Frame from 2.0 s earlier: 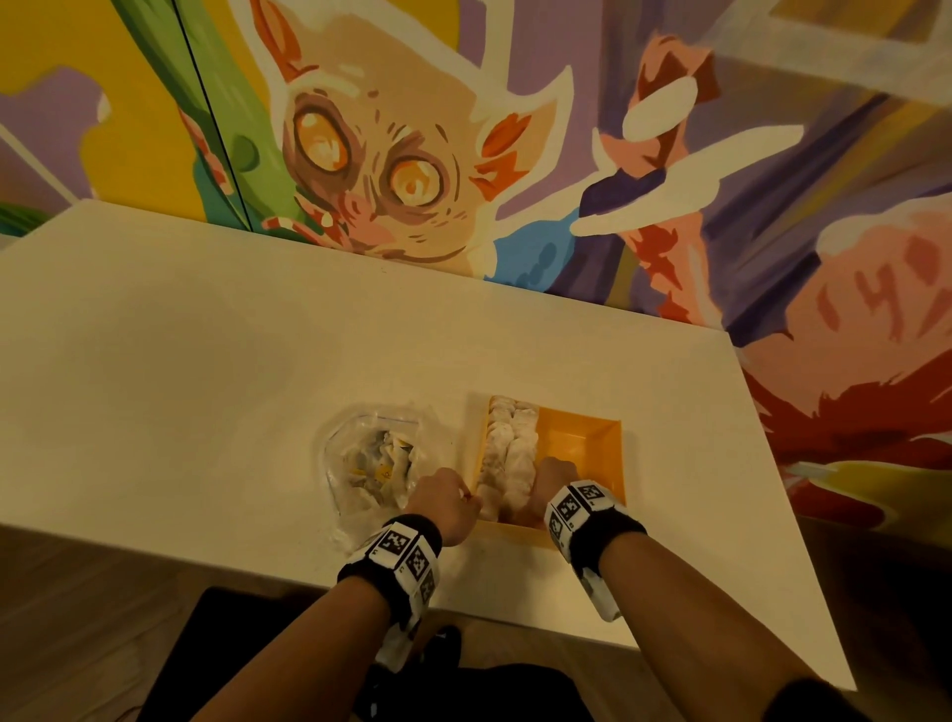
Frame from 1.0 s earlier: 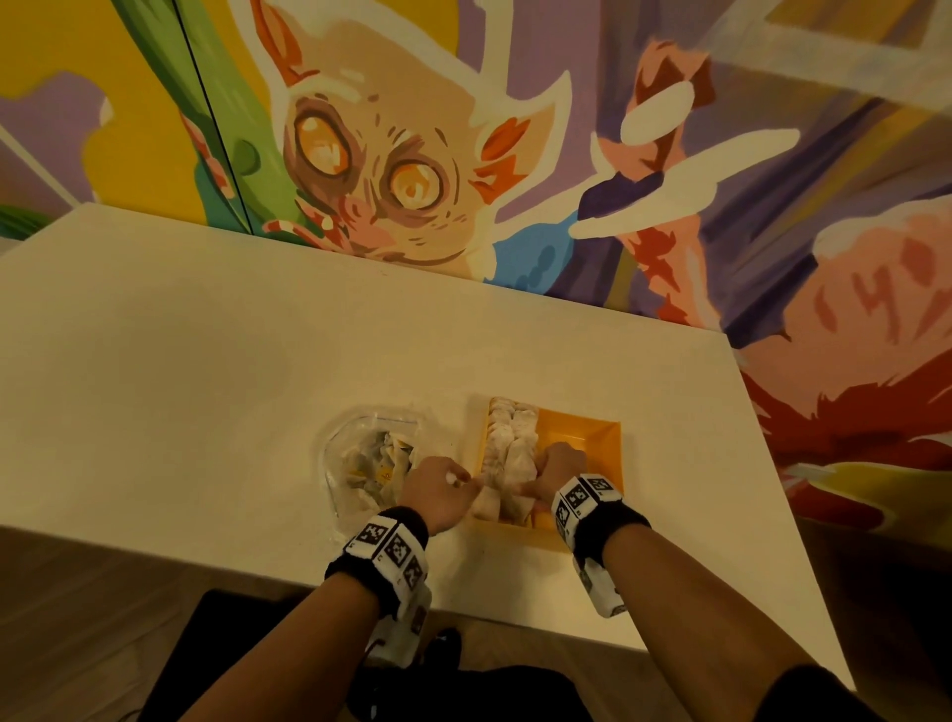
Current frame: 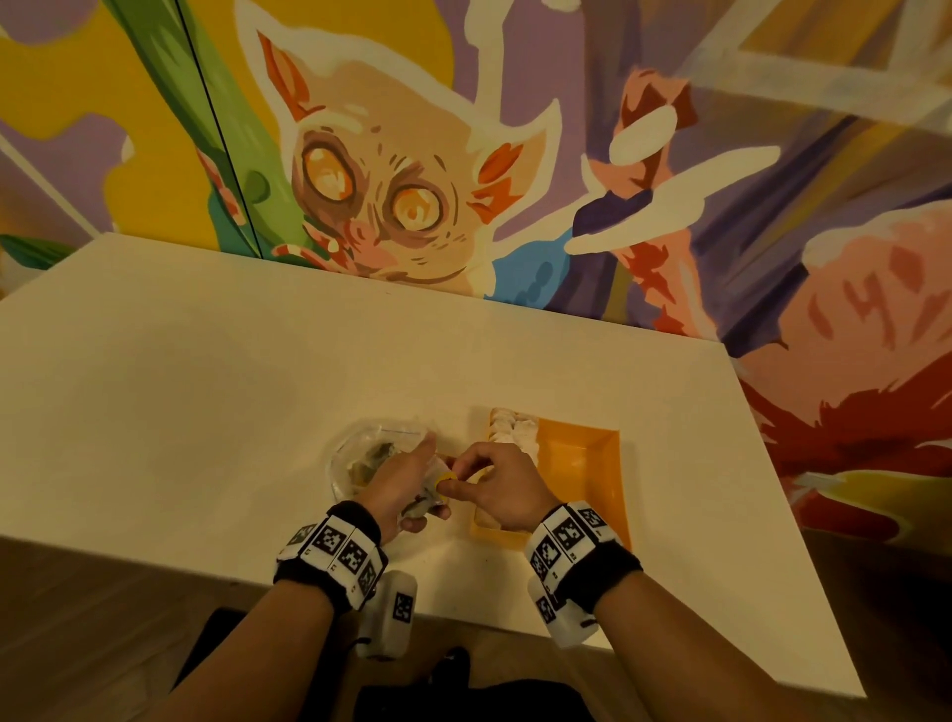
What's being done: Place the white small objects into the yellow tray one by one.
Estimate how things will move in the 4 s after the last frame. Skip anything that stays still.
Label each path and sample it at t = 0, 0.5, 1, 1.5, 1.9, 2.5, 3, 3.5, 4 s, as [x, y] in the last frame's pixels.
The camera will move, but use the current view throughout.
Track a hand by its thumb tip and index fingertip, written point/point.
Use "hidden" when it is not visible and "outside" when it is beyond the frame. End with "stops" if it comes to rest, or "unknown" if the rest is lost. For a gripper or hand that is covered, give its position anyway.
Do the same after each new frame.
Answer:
small white tea bag: [439, 479] [459, 464] [452, 454] [457, 447] [463, 450] [457, 454] [467, 457] [523, 512] [521, 513]
left hand: [432, 433]/[455, 466] [455, 446]/[459, 460] [440, 439]/[449, 461] [429, 430]/[440, 459] [460, 440]/[459, 435] [452, 433]/[459, 439] [466, 431]/[473, 440] [486, 491]/[473, 506] [481, 505]/[461, 520]
right hand: [440, 485]/[455, 477] [469, 453]/[471, 454] [461, 449]/[456, 445] [471, 430]/[467, 433] [472, 436]/[466, 437] [465, 444]/[465, 444] [472, 456]/[480, 468] [537, 519]/[537, 512] [520, 517]/[535, 512]

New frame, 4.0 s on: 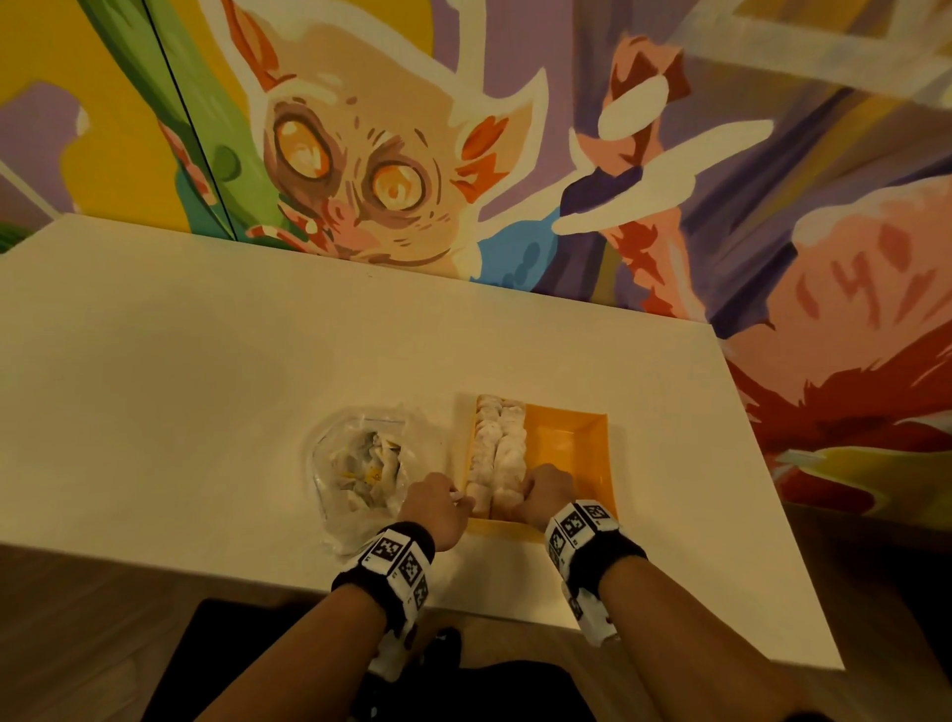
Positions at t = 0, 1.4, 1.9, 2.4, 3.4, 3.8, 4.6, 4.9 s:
small white tea bag: hidden [428, 477] [460, 456] [478, 462] [479, 495] [482, 505] stops
left hand: [468, 494]/[448, 509] [414, 420]/[448, 452] [449, 443]/[450, 448] [458, 449]/[460, 451] [471, 492]/[459, 497] [427, 432]/[454, 458] [442, 447]/[453, 432] [440, 435]/[452, 435]
right hand: [508, 504]/[523, 499] [432, 476]/[433, 459] [468, 445]/[470, 444] [474, 465]/[484, 472] [484, 504]/[489, 504] [478, 470]/[479, 462] [452, 444]/[455, 448] [449, 444]/[455, 431]

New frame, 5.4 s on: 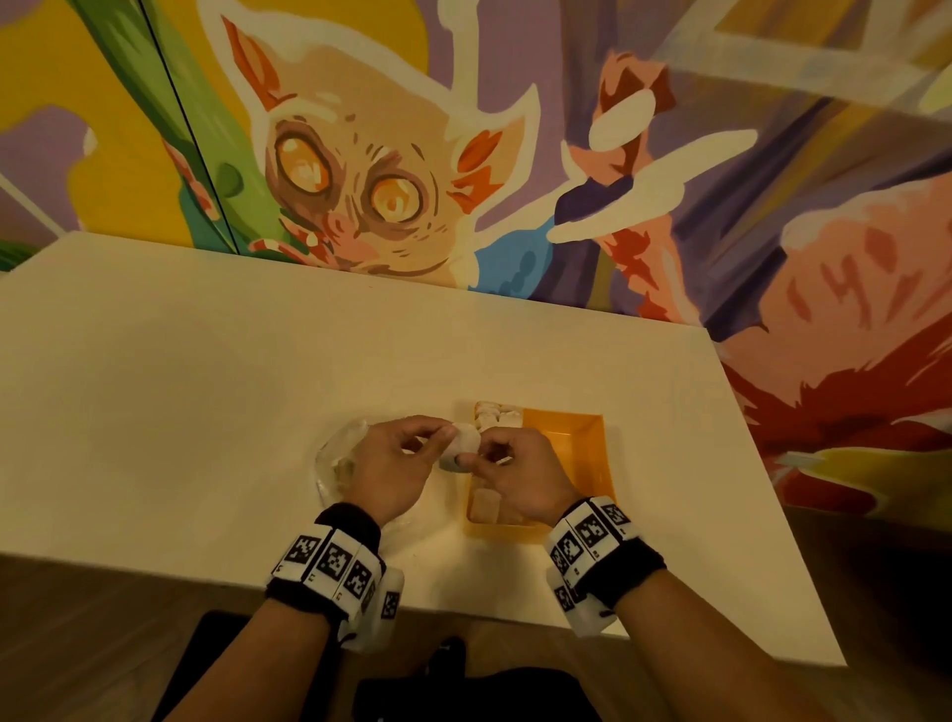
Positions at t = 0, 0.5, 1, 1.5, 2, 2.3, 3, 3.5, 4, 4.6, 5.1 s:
small white tea bag: [461, 447] [516, 503] stops
clear plastic bag of tea bags: [342, 466] [342, 466] [342, 466] [342, 466] [374, 473] [369, 463] [375, 465] [366, 486] [359, 478] stops
left hand: [451, 429]/[457, 428] [478, 495]/[458, 465] [472, 501]/[449, 481] [452, 484]/[447, 488] [381, 466]/[371, 459] [394, 465]/[384, 467] [391, 473]/[382, 482] [354, 454]/[347, 470] [359, 463]/[372, 461] [374, 431]/[396, 440] [375, 409]/[400, 424]
right hand: [460, 456]/[479, 470] [530, 513]/[526, 505] [514, 516]/[523, 506] [511, 513]/[532, 484] [398, 501]/[397, 481] [402, 498]/[409, 503] [408, 508]/[410, 496] [402, 485]/[409, 468] [362, 459]/[356, 451] [385, 452]/[374, 442] [389, 424]/[380, 416]

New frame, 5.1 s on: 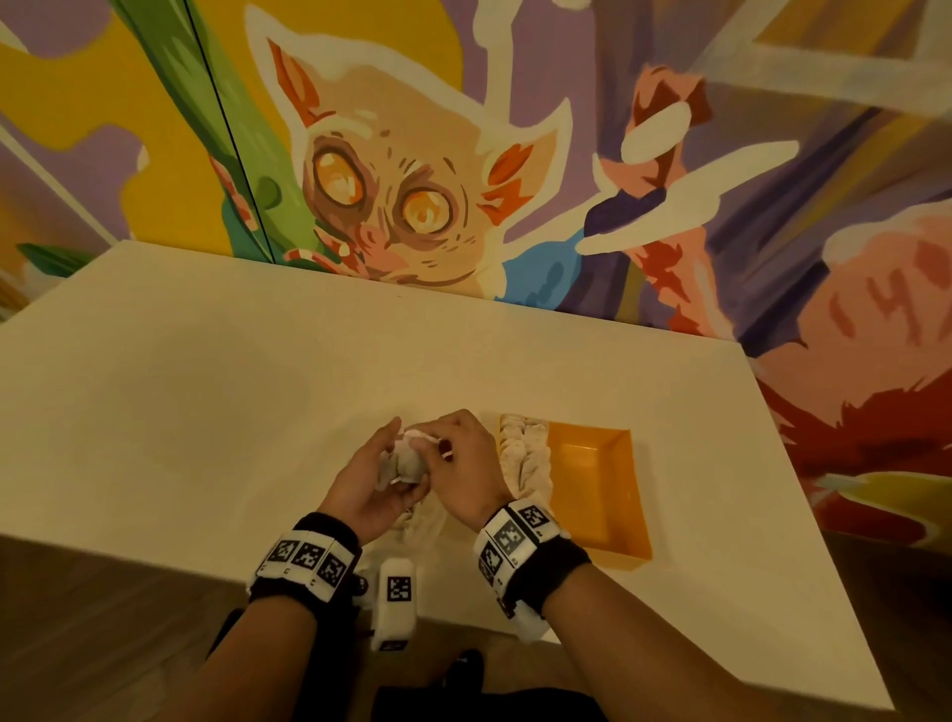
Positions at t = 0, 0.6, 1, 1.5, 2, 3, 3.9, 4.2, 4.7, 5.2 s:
small white tea bag: [409, 453] [446, 436] [490, 431] [538, 513] [541, 522] hidden [541, 522] stops
small white tea bag: hidden hidden hidden hidden hidden [480, 496] [554, 472] [580, 440] [560, 436] [559, 439]
left hand: [403, 419]/[427, 435] [437, 435]/[439, 432] [469, 438]/[473, 440] [505, 489]/[497, 485] [500, 488]/[495, 490] [470, 469]/[483, 474] [545, 468]/[557, 471] [504, 471]/[493, 467] [496, 482]/[490, 485] [494, 484]/[490, 484]
right hand: [417, 435]/[408, 426] [451, 417]/[447, 415] [480, 440]/[480, 439] [544, 507]/[541, 505] [539, 517]/[543, 504] [492, 491]/[494, 494] [550, 472]/[550, 463] [582, 438]/[578, 436] [552, 436]/[568, 448] [570, 435]/[564, 443]

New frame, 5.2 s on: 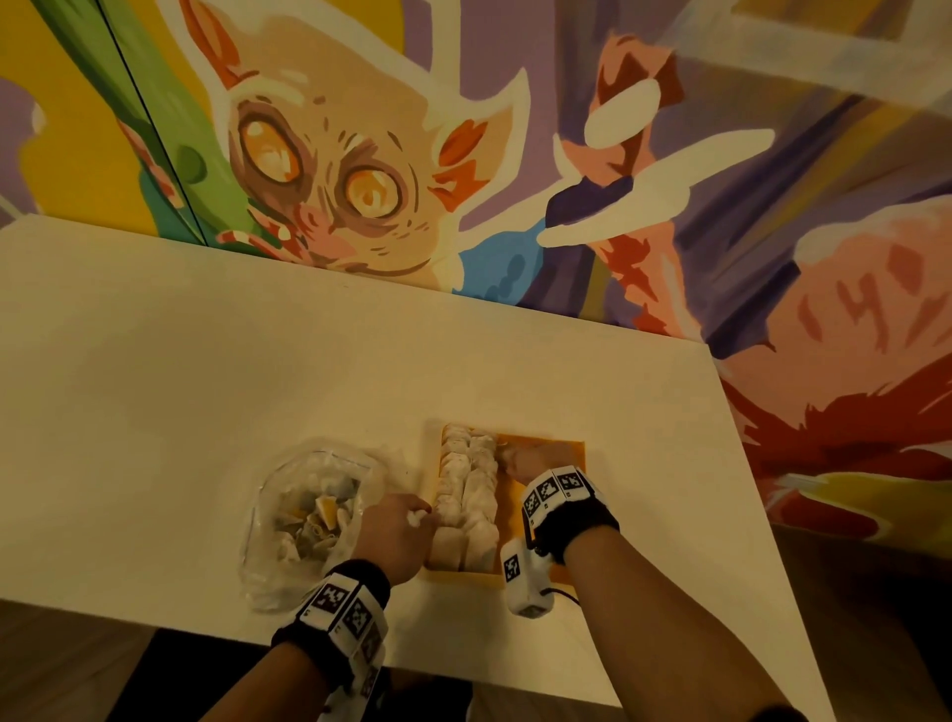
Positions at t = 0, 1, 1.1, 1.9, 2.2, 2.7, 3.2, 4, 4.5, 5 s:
small white tea bag: hidden [420, 504] [420, 513] [444, 525] [448, 482] [450, 478] [489, 453] [509, 454] stops
left hand: [430, 505]/[428, 503] [416, 463]/[445, 482] [420, 472]/[446, 486] [424, 497]/[435, 486] [439, 483]/[440, 490] [431, 468]/[434, 474] [437, 469]/[430, 467] [430, 510]/[427, 504] stops
right hand: [519, 449]/[514, 455] [422, 502]/[430, 489] [419, 510]/[437, 495] [447, 490]/[436, 497] [444, 487]/[443, 481] [451, 482]/[454, 490] [488, 462]/[491, 468] [504, 448]/[528, 447] [512, 463]/[519, 457] [523, 461]/[521, 467]

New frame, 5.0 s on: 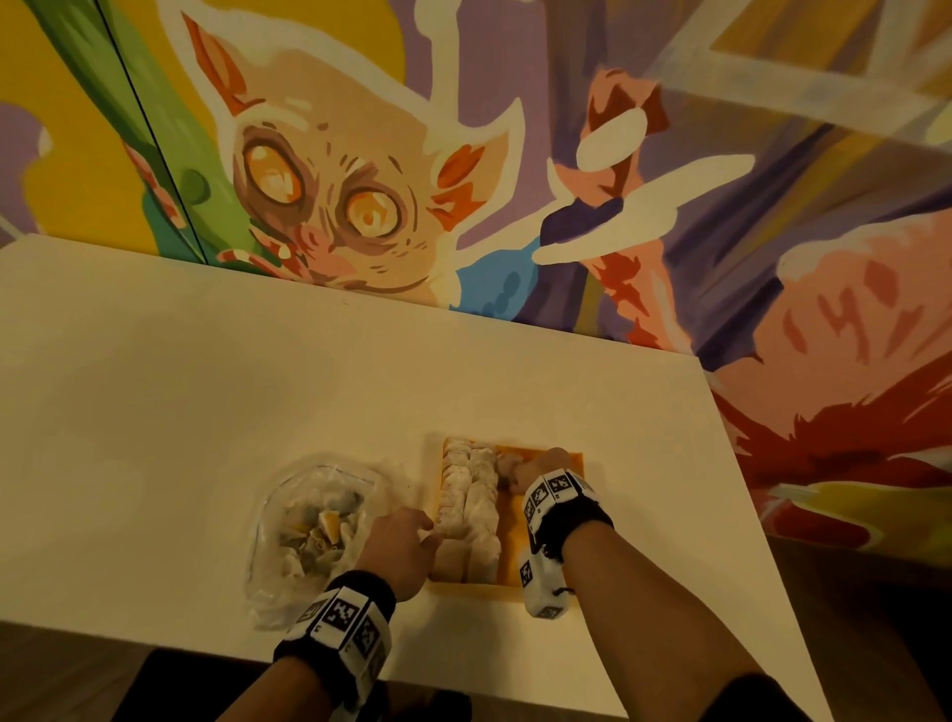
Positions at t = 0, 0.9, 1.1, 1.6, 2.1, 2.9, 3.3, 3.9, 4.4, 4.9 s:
small white tea bag: hidden [428, 540] [434, 524] [459, 505] [465, 504] [514, 483] [510, 481] stops
left hand: [437, 524]/[430, 515] [420, 470]/[452, 495] [444, 518]/[454, 498] [458, 491]/[461, 488] [462, 479]/[465, 475] [436, 546]/[430, 509] [435, 547]/[430, 508] [431, 539]/[426, 516] [313, 537]/[332, 501] [338, 541]/[336, 518]
right hand: [523, 472]/[521, 479] [428, 521]/[436, 509] [444, 516]/[447, 517] [443, 503]/[442, 512] [451, 509]/[450, 514] [525, 473]/[528, 485] [520, 477]/[532, 486] [507, 474]/[516, 489] [360, 552]/[365, 527] [337, 586]/[352, 560]

